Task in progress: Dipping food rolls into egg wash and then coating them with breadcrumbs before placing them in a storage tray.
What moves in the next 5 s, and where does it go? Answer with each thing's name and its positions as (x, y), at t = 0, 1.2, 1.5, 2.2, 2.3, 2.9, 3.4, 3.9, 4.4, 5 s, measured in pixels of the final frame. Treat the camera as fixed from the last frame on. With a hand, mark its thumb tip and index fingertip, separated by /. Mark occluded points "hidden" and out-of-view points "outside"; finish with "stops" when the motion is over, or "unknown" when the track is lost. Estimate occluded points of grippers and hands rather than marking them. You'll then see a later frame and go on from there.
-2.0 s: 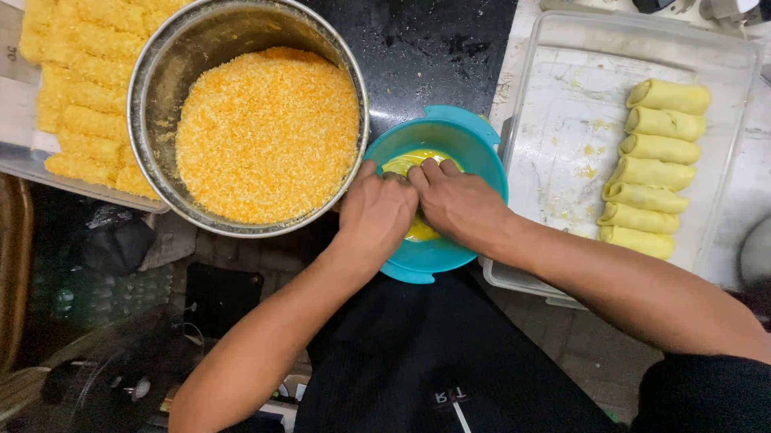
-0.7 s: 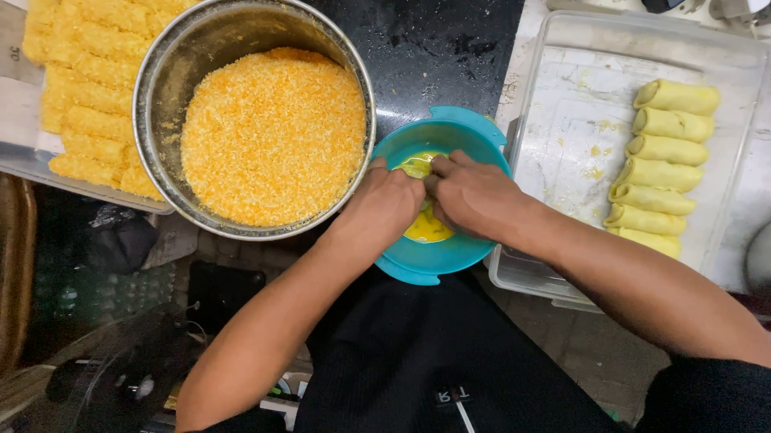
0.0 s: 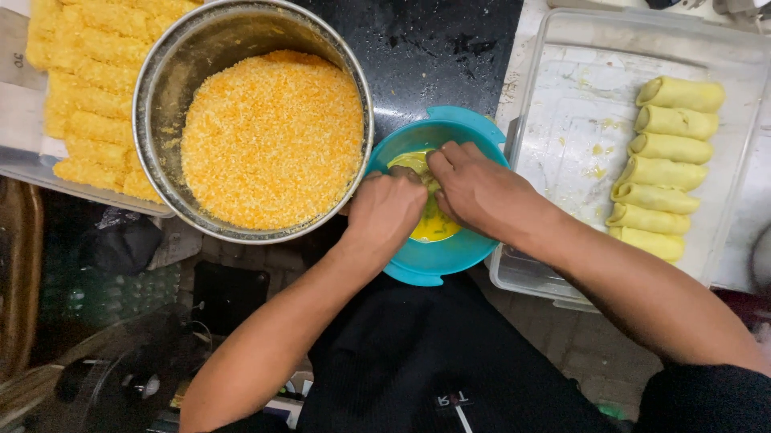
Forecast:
pale yellow food roll: (428, 188) (415, 176) (412, 174) (422, 174) (414, 174) (431, 179) (430, 190) (408, 192) (417, 220) (415, 222)
left hand: (399, 189)/(405, 203) (403, 198)/(410, 206) (401, 196)/(410, 201) (399, 189)/(408, 188) (401, 198)/(406, 208) (400, 189)/(407, 200) (404, 198)/(407, 209) (401, 277)/(376, 241) (337, 295)/(317, 253) (220, 273)/(193, 231)
right hand: (441, 195)/(438, 171) (435, 215)/(426, 185) (424, 206)/(429, 194) (435, 197)/(429, 184) (433, 195)/(427, 184) (447, 196)/(435, 167) (441, 207)/(435, 189) (426, 194)/(403, 173) (438, 228)/(425, 209) (421, 240)/(413, 208)

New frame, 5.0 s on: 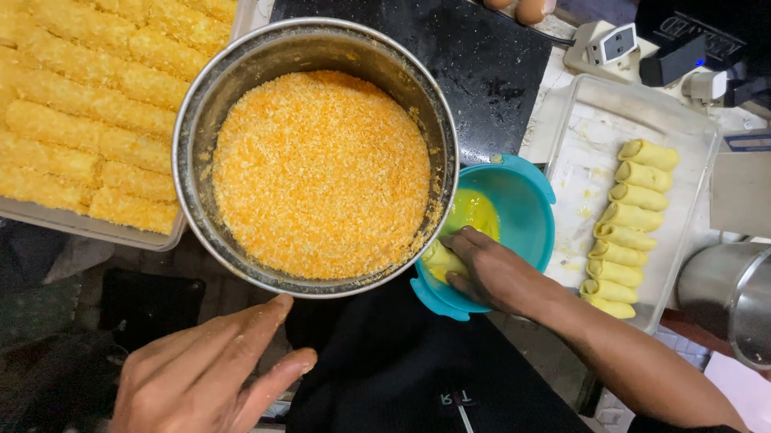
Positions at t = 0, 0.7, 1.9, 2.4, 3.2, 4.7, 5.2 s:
pale yellow food roll: (443, 260) (447, 252) (515, 236) (519, 238) (496, 235) (507, 240) (509, 239)
left hand: (310, 350)/(284, 305) (254, 282)/(235, 239) (497, 292)/(512, 276) (513, 295)/(533, 272) (544, 306)/(535, 285) (398, 274)/(387, 255) (220, 195)/(196, 182)
right hand: (450, 279)/(440, 246) (432, 237)/(413, 218) (537, 209)/(504, 194) (536, 209)/(507, 186) (526, 211)/(507, 187) (508, 231)/(489, 203) (484, 255)/(478, 236)

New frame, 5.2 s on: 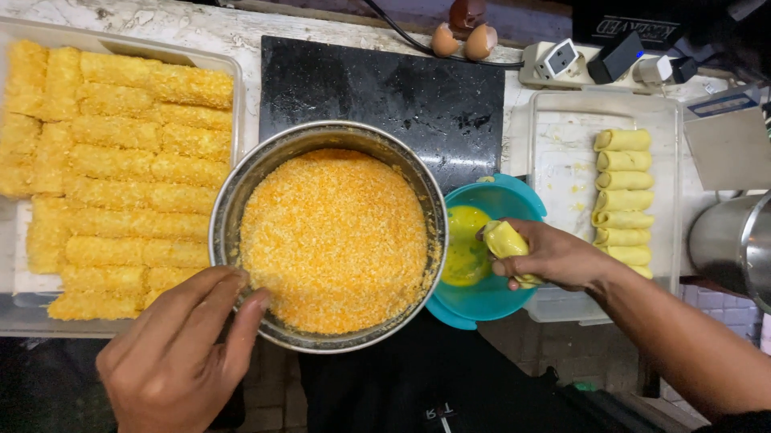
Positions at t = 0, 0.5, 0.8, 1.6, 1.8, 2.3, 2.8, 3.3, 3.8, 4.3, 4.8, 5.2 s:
pale yellow food roll: (511, 250) (406, 227) (339, 198) (344, 220) (354, 223) (354, 223) (354, 223) (359, 225) (364, 228) (369, 230) (356, 237) (371, 217)
left hand: (263, 284)/(243, 278) (232, 295)/(207, 281) (219, 321)/(195, 305) (266, 266)/(245, 246) (316, 268)/(289, 234) (282, 215)/(239, 240) (319, 281)/(281, 196) (368, 279)/(363, 176) (373, 280)/(369, 212) (391, 228)/(365, 221) (361, 232)/(362, 238) (378, 219)/(353, 190)
right hand: (492, 270)/(483, 252) (397, 258)/(385, 221) (348, 224)/(339, 186) (382, 254)/(351, 204) (399, 245)/(361, 188) (486, 267)/(485, 234) (470, 298)/(461, 261) (482, 295)/(475, 259) (482, 287)/(477, 252) (484, 284)/(478, 247) stops

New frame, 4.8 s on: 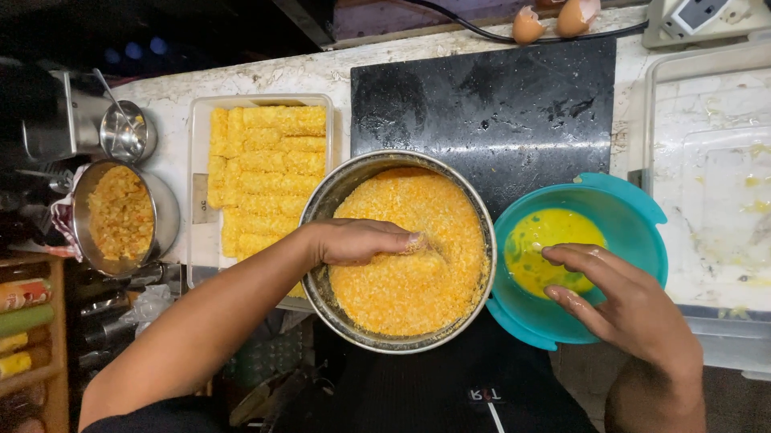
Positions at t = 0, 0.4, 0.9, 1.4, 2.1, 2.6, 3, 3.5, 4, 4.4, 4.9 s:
pale yellow food roll: (419, 244) (417, 229) (428, 234) (425, 232) (419, 236) (411, 242) (418, 218) (412, 219) (415, 219) (418, 221) (422, 234)
left hand: (414, 241)/(431, 245) (408, 233)/(409, 203) (425, 238)/(429, 219) (417, 243)/(421, 213) (415, 280)/(421, 253) (423, 283)/(425, 210) (417, 268)/(417, 191) (415, 254)/(401, 197) (427, 250)/(419, 179) (426, 239)/(421, 205) (426, 256)/(439, 211)
right hand: (553, 296)/(547, 256) (550, 300)/(544, 259) (548, 298)/(541, 258) (550, 298)/(543, 257) (545, 299)/(539, 259) (541, 298)/(537, 258) (543, 296)/(539, 256) (540, 297)/(533, 256) stops

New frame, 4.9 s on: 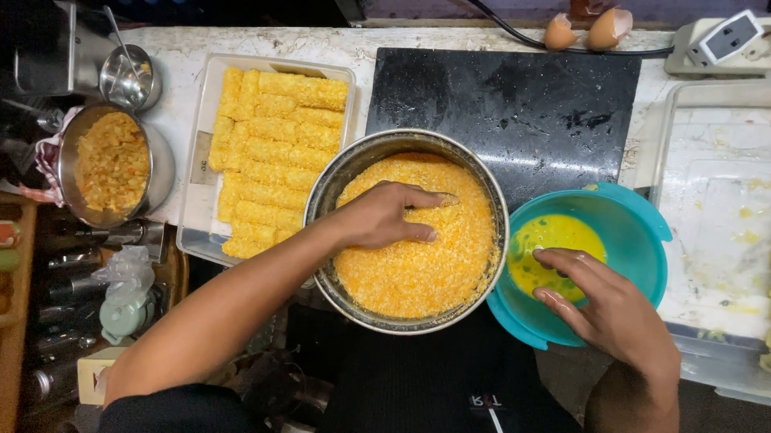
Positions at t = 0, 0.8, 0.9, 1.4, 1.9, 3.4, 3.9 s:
pale yellow food roll: (431, 218) (423, 218) (421, 213) (425, 225) (406, 218) (315, 114) (316, 115)
left hand: (434, 239)/(451, 197) (431, 235)/(443, 197) (431, 229)/(442, 191) (430, 250)/(449, 207) (417, 244)/(437, 194) (322, 142)/(338, 105) (334, 146)/(336, 114)
right hand: (538, 298)/(538, 255) (540, 298)/(535, 258) (543, 300)/(537, 258) (539, 291)/(537, 253) (544, 292)/(540, 254) (541, 277)/(551, 245) (538, 274)/(551, 250)

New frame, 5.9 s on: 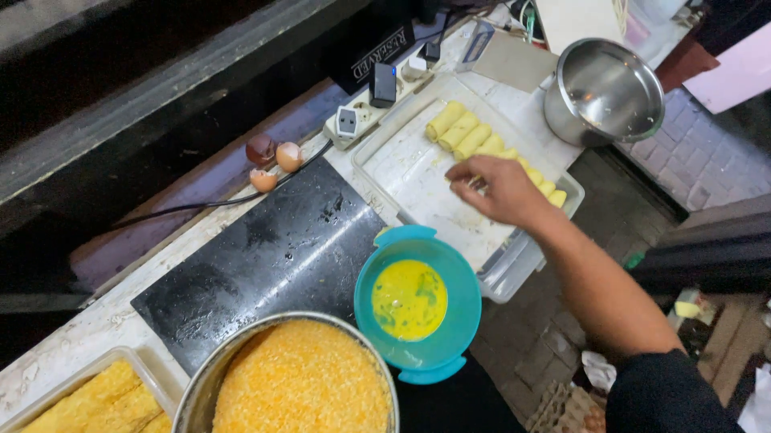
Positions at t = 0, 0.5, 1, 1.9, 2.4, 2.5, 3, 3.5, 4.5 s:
pale yellow food roll: (445, 119) (453, 120) (453, 107) (398, 298) (395, 319) (389, 319) (389, 308) (407, 318) (424, 328)
right hand: (451, 186)/(447, 175) (463, 125)/(438, 123) (456, 120)/(442, 114) (419, 297)/(395, 270) (415, 326)/(394, 297) (418, 327)/(400, 306) (417, 318)/(399, 295) (422, 321)/(407, 296) (445, 317)/(422, 296)

